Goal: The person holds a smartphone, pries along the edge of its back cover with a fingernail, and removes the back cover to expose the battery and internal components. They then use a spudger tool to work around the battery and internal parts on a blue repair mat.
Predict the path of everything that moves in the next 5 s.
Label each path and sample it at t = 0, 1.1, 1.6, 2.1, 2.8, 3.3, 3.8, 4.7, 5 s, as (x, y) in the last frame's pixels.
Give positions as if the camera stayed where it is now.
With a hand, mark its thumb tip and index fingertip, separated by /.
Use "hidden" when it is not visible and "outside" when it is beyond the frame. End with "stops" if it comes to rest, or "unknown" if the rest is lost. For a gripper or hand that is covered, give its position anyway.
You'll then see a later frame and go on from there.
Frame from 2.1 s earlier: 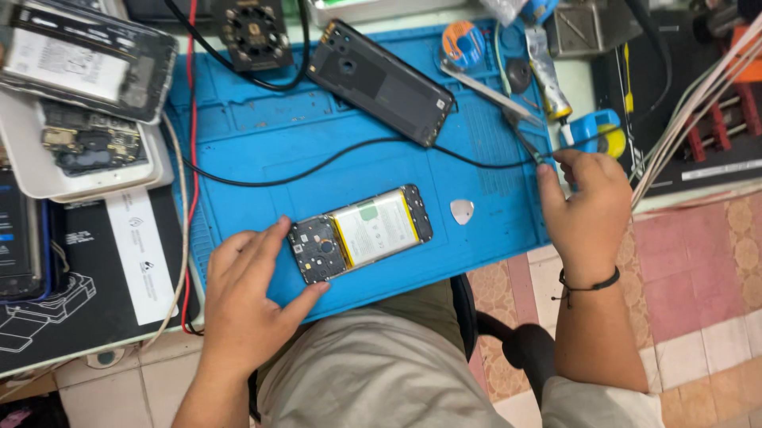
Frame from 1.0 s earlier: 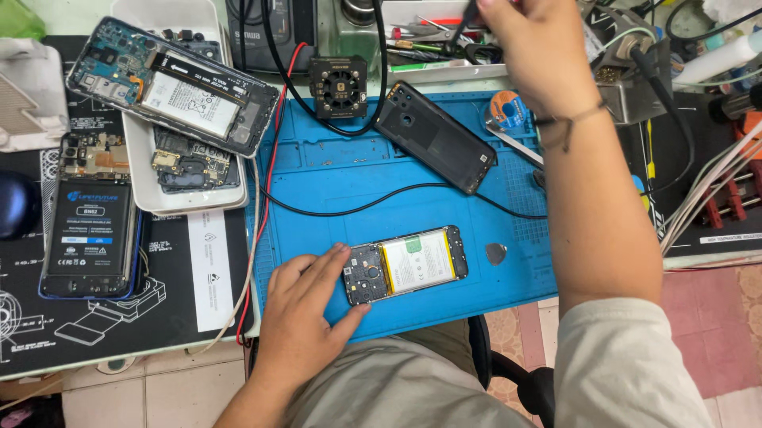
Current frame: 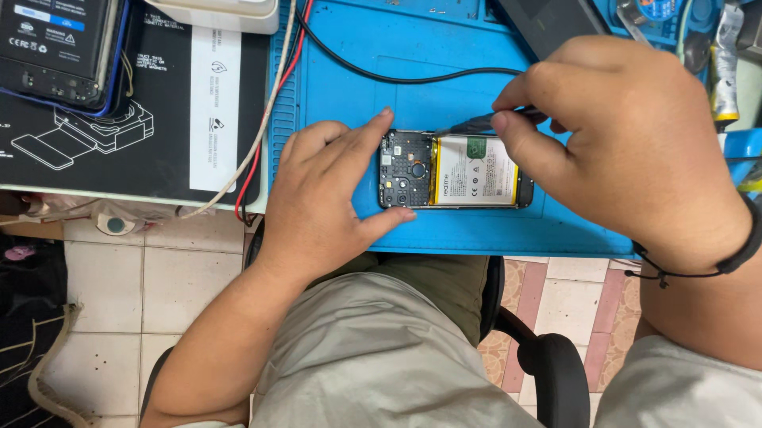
dark gray precision screwdriver: (491, 121) (449, 114) (458, 112) (460, 113) (458, 114) (457, 119) (454, 110) (472, 148) (466, 161)
left hand: (407, 219)/(387, 116) (404, 212)/(386, 101) (404, 211)/(385, 103) unknown
right hand: (505, 121)/(514, 109) (481, 126)/(489, 110) (483, 113)/(487, 105) (487, 116)/(490, 106) (486, 123)/(486, 107) (473, 140)/(520, 118) (473, 123)/(456, 64) (488, 137)/(491, 139) (479, 144)/(487, 149)

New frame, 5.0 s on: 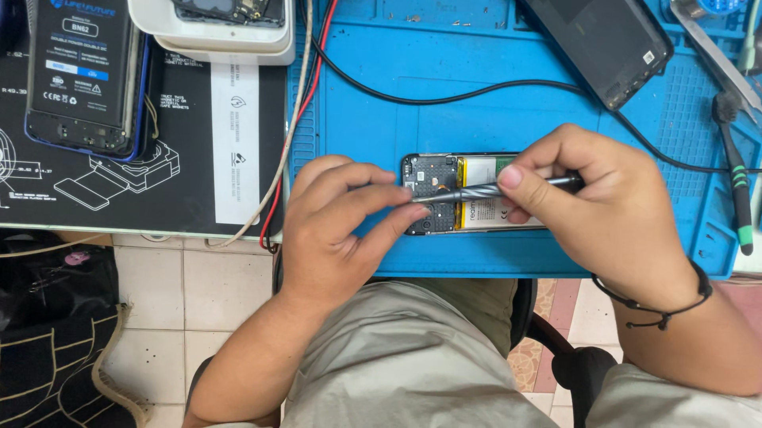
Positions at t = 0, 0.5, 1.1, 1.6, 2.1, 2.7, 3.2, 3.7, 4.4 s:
dark gray precision screwdriver: (495, 190) (531, 164) (520, 163) (510, 162) (528, 185) (525, 198) (491, 199) (484, 197) (497, 202)
left hand: (419, 216)/(400, 191) (435, 239)/(403, 139) (433, 246)/(404, 141) (434, 244)/(407, 142) (420, 214)/(413, 196) (435, 249)/(414, 143) (433, 245)/(413, 146) (442, 245)/(442, 196) (440, 246)/(423, 183)
right hand: (509, 173)/(518, 176) (540, 152)/(569, 151) (518, 198)/(484, 152) (520, 189)/(508, 145) (535, 188)/(546, 168) (534, 202)/(557, 192) (513, 202)/(546, 202) (499, 227)/(531, 204) (523, 228)/(510, 195)

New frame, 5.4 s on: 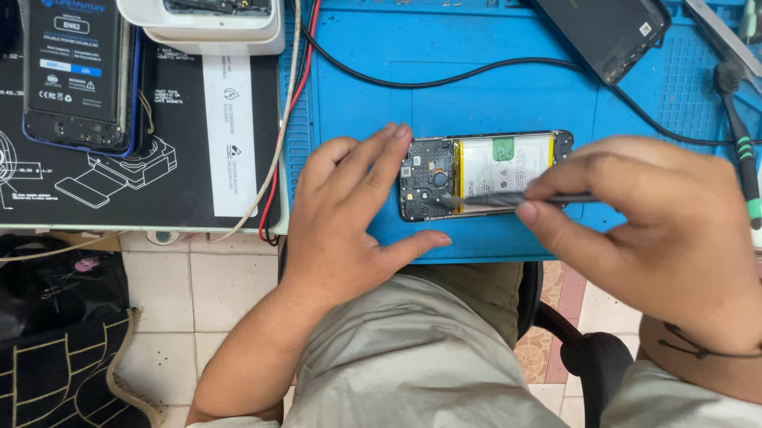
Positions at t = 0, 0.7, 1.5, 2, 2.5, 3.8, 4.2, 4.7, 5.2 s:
dark gray precision screwdriver: (518, 199) (467, 216) (473, 213) (551, 170) (510, 180) (430, 167) (505, 163) (510, 183) (487, 193)
left hand: (437, 235)/(406, 133) (427, 228)/(404, 122) (430, 229)/(406, 126) (435, 212)/(425, 173) (429, 205)/(417, 165) (407, 213)/(402, 127) (423, 203)/(412, 171) (431, 219)/(414, 165) (416, 213)/(410, 136)
right hand: (525, 207)/(540, 186) (519, 253)/(494, 218) (515, 240)/(496, 203) (567, 167)/(574, 152) (521, 167)/(534, 165) (479, 183)/(464, 143) (522, 177)/(525, 148) (504, 193)/(525, 171) (489, 203)/(504, 188)

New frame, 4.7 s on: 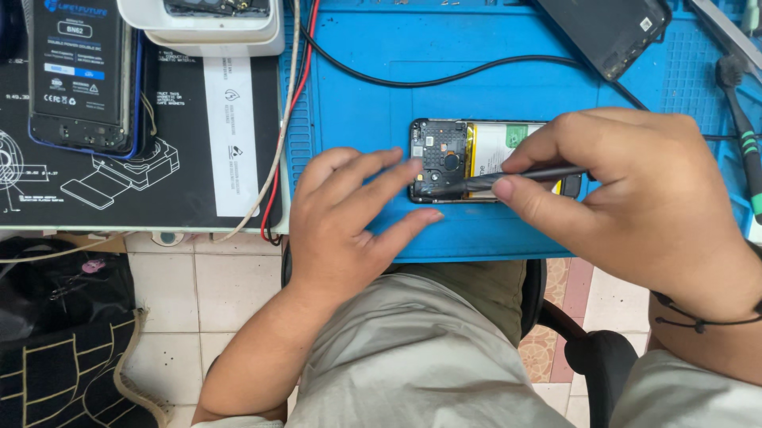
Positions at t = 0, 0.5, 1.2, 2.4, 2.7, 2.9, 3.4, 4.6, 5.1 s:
opened smartphone with white and yellow battery: (491, 160) (485, 162) (436, 141) (498, 161) (496, 161) (494, 160) (452, 146) (482, 159) (426, 130)
dark gray precision screwdriver: (510, 180) (487, 190) hidden (516, 190) (501, 193) (473, 197) hidden (466, 161) (438, 162)
left hand: (432, 217)/(414, 163) (417, 211)/(409, 134) (412, 209)/(409, 136) (430, 218)/(411, 140) (418, 207)/(416, 136) (416, 208)/(415, 137) (414, 208)/(414, 141) (435, 216)/(401, 124) (424, 206)/(399, 119)
right hand: (504, 190)/(525, 168) (489, 200)/(503, 185) (448, 191)/(421, 160) (519, 195)/(538, 177) (512, 198)/(527, 182) (493, 207)/(514, 193) (481, 208)/(462, 178) (500, 182)/(495, 161) (449, 170)/(461, 152)

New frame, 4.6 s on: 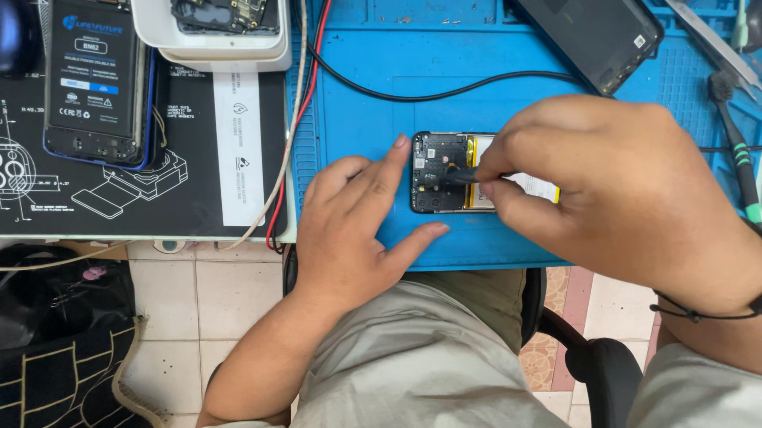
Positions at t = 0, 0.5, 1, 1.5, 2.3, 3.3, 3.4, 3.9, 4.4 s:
opened smartphone with white and yellow battery: (482, 172) (428, 144) (443, 193) (491, 172) (497, 173) (461, 184) (458, 188) (456, 183) (467, 180)
dark gray precision screwdriver: (467, 175) (440, 175) (412, 176) (511, 162) (490, 164) hidden hidden hidden hidden
left hand: (437, 226)/(404, 139) (426, 216)/(402, 134) (424, 217)/(399, 133) (414, 199)/(408, 179) (433, 215)/(408, 145) (427, 216)/(406, 136) stops
right hand: (500, 194)/(495, 175) (451, 183)/(462, 166) (451, 190)/(442, 155) (524, 173)/(523, 145) (523, 184)/(517, 163) (468, 174)/(483, 143) (482, 187)/(472, 146) (463, 168)/(495, 147) (459, 161)/(510, 140)

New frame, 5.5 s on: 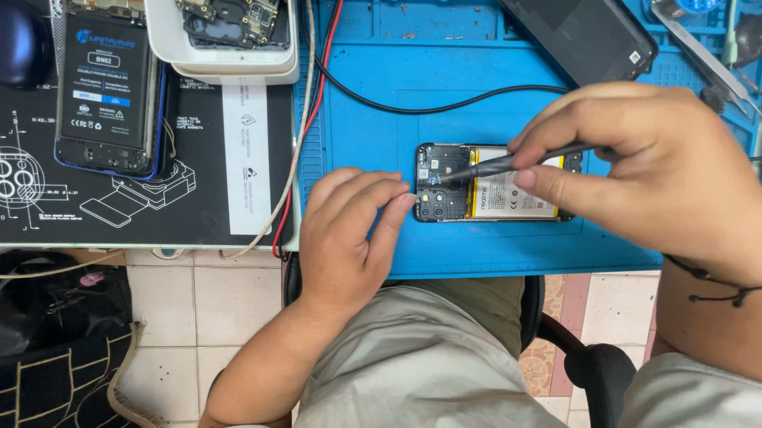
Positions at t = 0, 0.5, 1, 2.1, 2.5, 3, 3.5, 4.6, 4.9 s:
opened smartphone with white and yellow battery: (499, 183) (490, 185) (439, 197) (454, 192) (487, 187) (494, 181) (489, 184) (481, 188) (472, 199)
dark gray precision screwdriver: (512, 160) (482, 146) hidden (434, 149) (438, 153) (488, 181) (510, 131) (457, 128) (499, 93)
left hand: (412, 201)/(408, 186) (433, 226)/(401, 142) (429, 228)/(398, 140) (427, 228)/(389, 137) (427, 223)/(386, 140) (418, 208)/(414, 181) (433, 226)/(390, 141) (427, 233)/(391, 144) (407, 235)/(357, 159)
right hand: (524, 185)/(520, 162) (494, 160)/(500, 136) (459, 169)/(477, 154) (441, 161)/(426, 111) (476, 164)/(472, 144) (519, 195)/(516, 176) (519, 142)/(524, 117) (472, 140)/(454, 95) (494, 109)/(489, 71)

